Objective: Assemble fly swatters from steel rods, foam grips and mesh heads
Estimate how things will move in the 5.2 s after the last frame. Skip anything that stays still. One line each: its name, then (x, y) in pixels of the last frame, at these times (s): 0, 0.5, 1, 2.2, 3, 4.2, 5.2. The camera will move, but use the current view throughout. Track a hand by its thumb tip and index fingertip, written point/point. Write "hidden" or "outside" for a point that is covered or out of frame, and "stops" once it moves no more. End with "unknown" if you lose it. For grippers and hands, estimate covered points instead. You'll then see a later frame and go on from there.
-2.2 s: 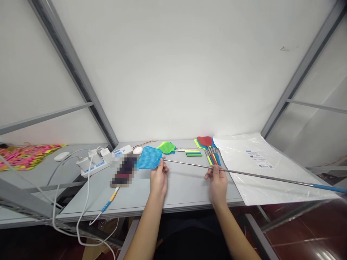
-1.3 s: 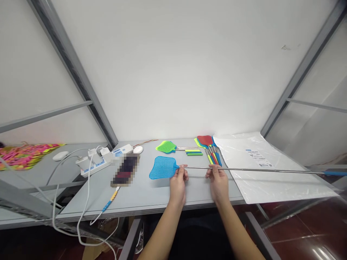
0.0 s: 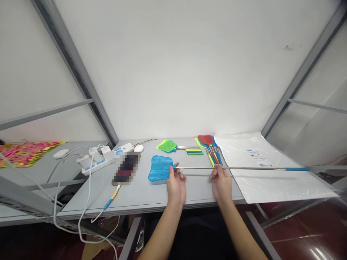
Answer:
blue telescopic fly swatter: (229, 168) (229, 170) (217, 169) (217, 170) (205, 169) (205, 171) (179, 172)
left hand: (172, 166)/(177, 164) (174, 167)/(179, 166) (172, 167)/(176, 167) (176, 167)/(178, 175) (169, 168)/(174, 165) (183, 171)/(189, 171) (156, 166)/(163, 164)
right hand: (220, 165)/(215, 167) (210, 167)/(206, 167) (223, 165)/(217, 167) (226, 167)/(220, 168) (223, 167)/(216, 167) (206, 169)/(199, 172) (212, 171)/(208, 172)

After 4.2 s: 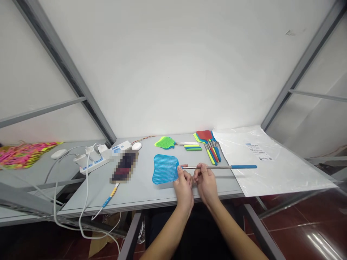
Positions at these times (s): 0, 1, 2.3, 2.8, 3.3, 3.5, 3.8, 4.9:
blue telescopic fly swatter: (203, 167) (177, 168) (172, 168) (179, 162) (180, 160) (178, 161) (180, 160) (211, 141)
left hand: (180, 168)/(187, 167) (153, 164)/(161, 161) (163, 163)/(167, 159) (173, 163)/(174, 159) (184, 165)/(185, 163) (186, 165)/(183, 167) (184, 164)/(184, 165) (203, 173)/(202, 168)
right hand: (203, 165)/(197, 168) (210, 167)/(206, 168) (192, 180)/(196, 182) (193, 178)/(197, 184) (192, 179)/(193, 181) (194, 178)/(192, 176) (195, 176)/(192, 177) (214, 149)/(216, 151)

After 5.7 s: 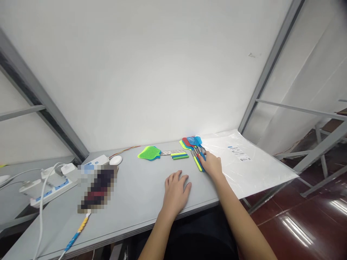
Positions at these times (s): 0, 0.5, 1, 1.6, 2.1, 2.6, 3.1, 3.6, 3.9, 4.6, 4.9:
green mesh swatter head: (150, 152) (150, 152) (149, 152) (149, 153) (149, 154) (147, 151) (150, 157) (154, 165) (151, 168) (146, 169) (146, 169)
green foam grip: (181, 157) (181, 157) (181, 157) (181, 157) (181, 157) (176, 161) (179, 160) (180, 165) stops
steel rod: hidden hidden hidden hidden hidden hidden hidden hidden (169, 152) (172, 147) (179, 143)
left hand: (190, 183)/(190, 178) (175, 170)/(174, 162) (155, 159)/(155, 153) (155, 160)/(154, 154) (157, 157)/(153, 152) (147, 157)/(150, 149) (170, 162)/(177, 154) (169, 168)/(173, 166) (169, 168)/(171, 169) (166, 167)/(166, 168) (167, 159)/(166, 156)
right hand: (201, 155)/(204, 155) (186, 162)/(186, 158) (182, 163)/(182, 162) (178, 165)/(176, 159) (178, 166)/(177, 160) (177, 166)/(176, 161) (176, 166)/(175, 164) (180, 156)/(179, 157) (176, 147)/(176, 148) (178, 145)/(178, 147) (185, 144)/(186, 146)

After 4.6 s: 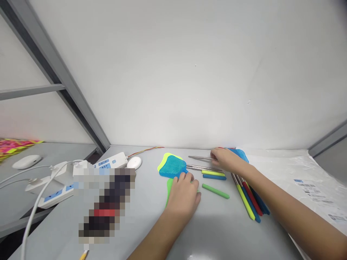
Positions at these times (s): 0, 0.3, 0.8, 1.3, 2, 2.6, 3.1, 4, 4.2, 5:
green foam grip: (215, 191) (215, 191) (215, 191) (212, 188) (228, 202) (232, 205) (232, 206) (229, 205) (224, 207) (230, 206)
steel rod: (205, 159) (222, 159) (224, 200) (214, 180) (201, 184) (204, 187) (205, 188) (204, 190) (206, 195) (206, 183)
left hand: (198, 192)/(197, 191) (202, 182)/(200, 176) (225, 201)/(211, 198) (207, 179)/(198, 191) (191, 170)/(187, 183) (193, 172)/(188, 186) (195, 173)/(189, 186) (197, 175)/(189, 187) (205, 181)/(198, 193) (197, 169)/(205, 176)
right hand: (216, 159)/(214, 160) (235, 166)/(235, 167) (236, 202)/(231, 198) (218, 197)/(217, 190) (229, 207)/(228, 206) (233, 208)/(232, 209) (234, 209)/(233, 210) (230, 211)/(229, 207) (226, 213)/(224, 208) (232, 212)/(228, 206)

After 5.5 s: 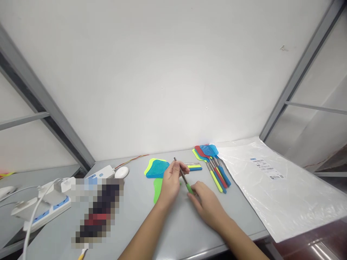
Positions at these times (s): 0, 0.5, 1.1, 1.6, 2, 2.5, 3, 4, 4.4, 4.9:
green foam grip: (190, 191) (192, 184) (192, 183) (191, 184) (186, 186) (193, 189) (223, 180) (203, 183) (201, 180) (187, 209)
steel rod: (182, 173) (190, 172) (191, 168) (182, 168) (172, 167) (176, 169) (203, 194) (201, 196) (195, 192) (174, 192)
left hand: (177, 162)/(185, 168) (192, 162)/(196, 172) (194, 165)/(197, 174) (179, 161)/(184, 167) (167, 158)/(172, 164) (172, 161)/(178, 166) (197, 194)/(195, 201) (203, 196)/(202, 209) (197, 195)/(196, 210) (168, 174)/(172, 185)
right hand: (192, 194)/(192, 195) (192, 188)/(193, 192) (193, 188)/(193, 192) (192, 189)/(193, 193) (192, 195)/(200, 204) (194, 194)/(202, 203) (226, 171)/(225, 178) (207, 159)/(204, 171) (207, 162)/(205, 174) (191, 216)/(184, 220)

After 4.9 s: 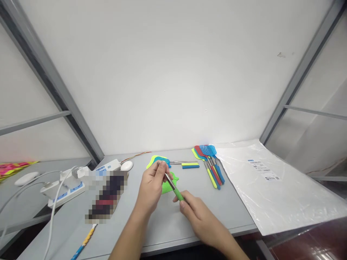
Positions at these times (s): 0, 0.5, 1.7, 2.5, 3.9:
green foam grip: (179, 196) (181, 197) (194, 191) (200, 182) (199, 193)
steel rod: (169, 181) (176, 184) hidden (214, 165) (210, 175)
left hand: (164, 165)/(168, 174) (168, 165)/(176, 181) (198, 167)/(205, 166) (195, 192)/(192, 203) (194, 205)/(186, 218)
right hand: (182, 202)/(177, 205) (181, 202)/(178, 209) (193, 172)/(188, 170) (210, 158)/(209, 159) (206, 177)/(201, 183)

